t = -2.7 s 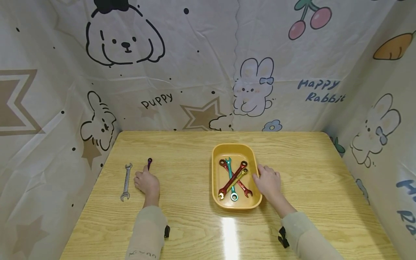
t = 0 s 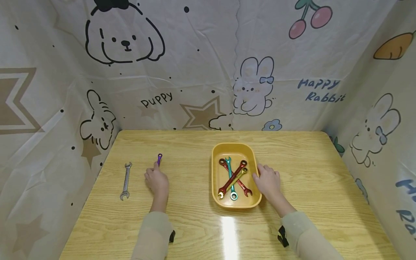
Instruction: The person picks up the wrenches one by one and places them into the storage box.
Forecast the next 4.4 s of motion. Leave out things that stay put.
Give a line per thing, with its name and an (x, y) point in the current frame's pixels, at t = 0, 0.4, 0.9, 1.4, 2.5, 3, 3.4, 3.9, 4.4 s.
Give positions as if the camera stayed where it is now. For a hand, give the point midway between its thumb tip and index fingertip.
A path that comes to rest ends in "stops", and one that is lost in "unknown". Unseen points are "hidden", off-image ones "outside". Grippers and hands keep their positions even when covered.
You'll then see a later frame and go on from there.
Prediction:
purple wrench: (157, 170) (161, 170) (168, 168) (174, 166) (191, 164) (197, 163) (204, 163) (212, 163) (220, 164)
left hand: (159, 166) (164, 165) (170, 163) (176, 162) (193, 158) (200, 157) (206, 158) (214, 159) (221, 159)

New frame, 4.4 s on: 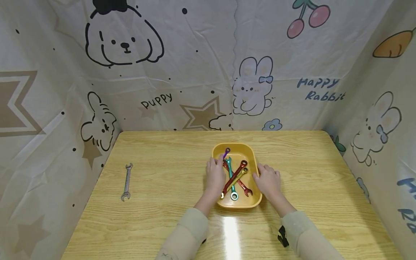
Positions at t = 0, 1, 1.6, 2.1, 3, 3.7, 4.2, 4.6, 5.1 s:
purple wrench: (220, 164) (227, 167) (227, 167) (228, 171) stops
left hand: (221, 159) (228, 161) (229, 163) (230, 165) (229, 166) (230, 166) (231, 163) (233, 163) (229, 160)

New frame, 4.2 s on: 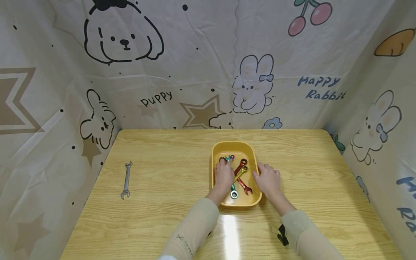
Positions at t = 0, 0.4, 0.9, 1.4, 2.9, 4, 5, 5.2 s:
left hand: (231, 162) (233, 161) (229, 159) (221, 157) (177, 159) (154, 162) (136, 167) (135, 168)

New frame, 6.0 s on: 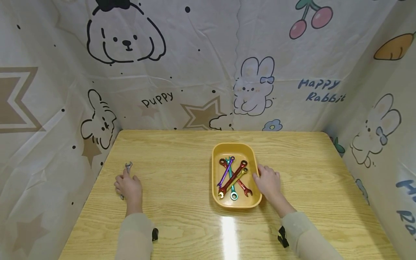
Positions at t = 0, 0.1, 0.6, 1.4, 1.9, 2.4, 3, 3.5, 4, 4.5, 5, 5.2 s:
silver open-ended wrench: (127, 181) (127, 181) (126, 180) (126, 181) (126, 180) (126, 181) (126, 181) (128, 181) (134, 179) (140, 177) (145, 173) (147, 172)
left hand: (132, 171) (132, 171) (130, 172) (131, 174) (130, 174) (131, 174) (132, 173) (133, 174) (139, 172) (145, 169) (150, 165) (152, 164)

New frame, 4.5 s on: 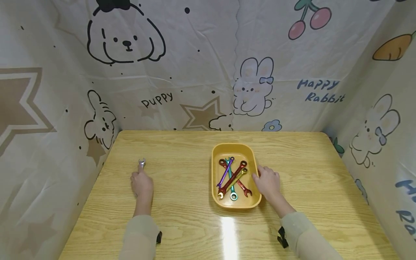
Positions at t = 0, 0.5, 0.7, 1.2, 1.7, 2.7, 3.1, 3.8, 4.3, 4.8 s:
silver open-ended wrench: (139, 177) (144, 174) (146, 172) (154, 172) (164, 169) (183, 165) (192, 165) (205, 165) (212, 165) (220, 168)
left hand: (144, 170) (149, 165) (151, 164) (159, 164) (168, 161) (187, 159) (195, 159) (207, 159) (215, 159) (224, 161)

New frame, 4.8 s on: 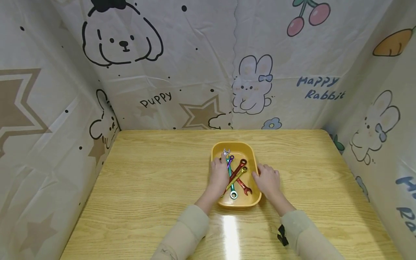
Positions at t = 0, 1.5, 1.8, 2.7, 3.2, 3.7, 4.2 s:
silver open-ended wrench: (220, 167) (230, 177) (231, 177) (232, 177) (232, 177) (232, 177) hidden
left hand: (223, 160) (232, 167) stops

